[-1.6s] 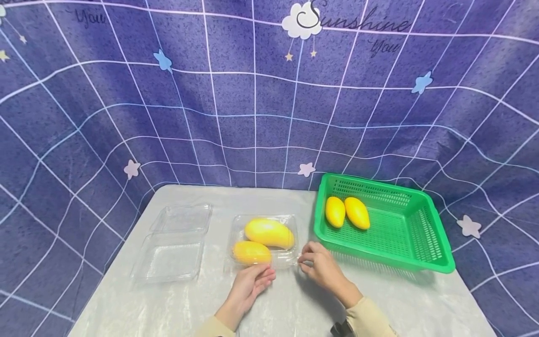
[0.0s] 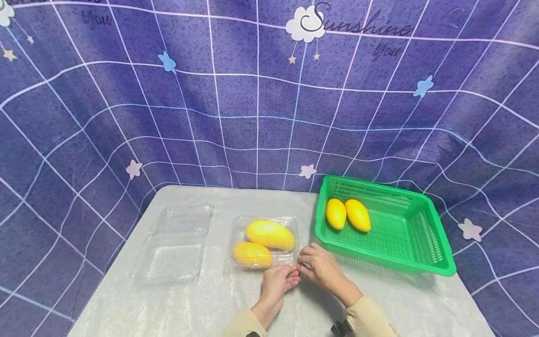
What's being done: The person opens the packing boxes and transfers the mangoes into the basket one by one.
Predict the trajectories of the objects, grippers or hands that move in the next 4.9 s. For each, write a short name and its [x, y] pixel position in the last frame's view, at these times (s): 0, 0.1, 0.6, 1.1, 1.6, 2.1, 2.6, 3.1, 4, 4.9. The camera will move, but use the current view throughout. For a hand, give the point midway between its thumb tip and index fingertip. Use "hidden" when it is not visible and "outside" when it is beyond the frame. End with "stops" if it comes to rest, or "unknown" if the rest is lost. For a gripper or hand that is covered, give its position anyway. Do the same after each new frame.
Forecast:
left hand: [291, 267] [291, 267] [294, 267] [295, 268] [294, 269] [290, 269] [287, 266] [289, 267] [281, 260] [256, 258]

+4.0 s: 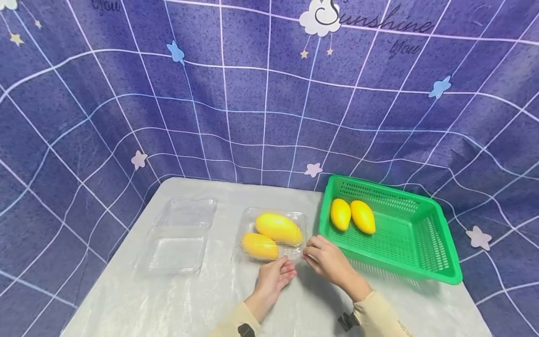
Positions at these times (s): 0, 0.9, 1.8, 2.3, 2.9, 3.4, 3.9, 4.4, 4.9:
left hand: [284, 259] [259, 256] [250, 254] stops
right hand: [298, 256] [298, 257] [295, 255] [285, 249] [267, 248] [260, 248] [259, 243] [263, 223] [264, 220]

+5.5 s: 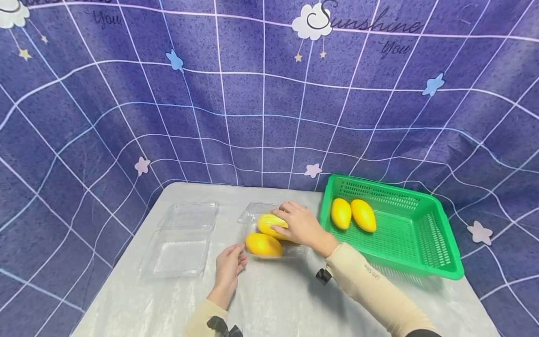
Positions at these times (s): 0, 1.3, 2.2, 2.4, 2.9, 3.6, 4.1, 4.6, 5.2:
clear plastic clamshell box: [275, 229] [276, 222] stops
right hand: [266, 220] [282, 181] [296, 174] [296, 176] [293, 183] [288, 193] [278, 204] [268, 219] [257, 236]

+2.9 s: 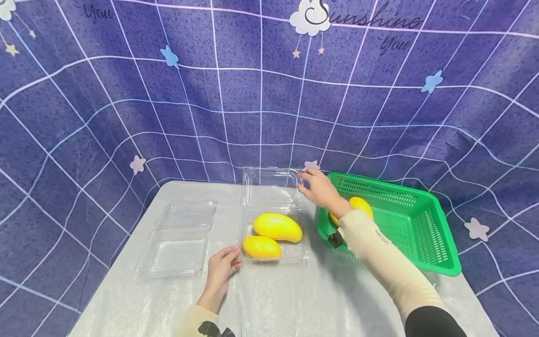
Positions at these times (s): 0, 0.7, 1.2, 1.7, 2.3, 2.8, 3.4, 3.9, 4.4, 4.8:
right hand: [291, 181] [286, 191] [276, 202] [266, 218] [255, 235] [252, 245] [252, 253] stops

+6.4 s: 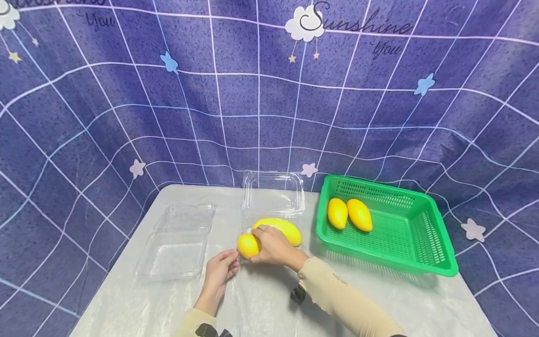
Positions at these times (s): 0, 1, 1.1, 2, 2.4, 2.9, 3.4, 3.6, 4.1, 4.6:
yellow mango: [257, 248] [261, 236] [262, 234] [279, 219] [288, 212] [304, 207] [317, 203] [322, 201] [334, 197] [353, 196]
right hand: [244, 246] [248, 235] [249, 233] [267, 216] [277, 209] [291, 202] [306, 198] [311, 196] [324, 191] [343, 190]

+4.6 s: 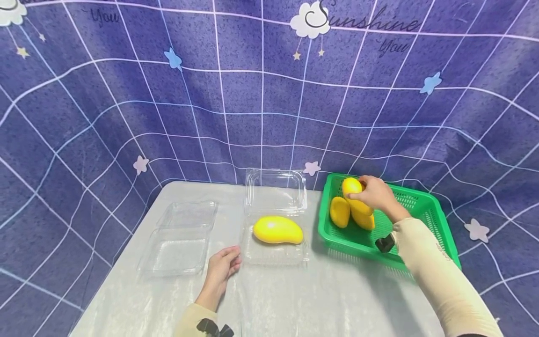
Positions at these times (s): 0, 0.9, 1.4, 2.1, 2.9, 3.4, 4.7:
yellow mango: [356, 195] [379, 203] [384, 209] [386, 215] [385, 220] stops
right hand: [346, 189] [369, 196] [375, 203] [378, 212] [377, 215] unknown

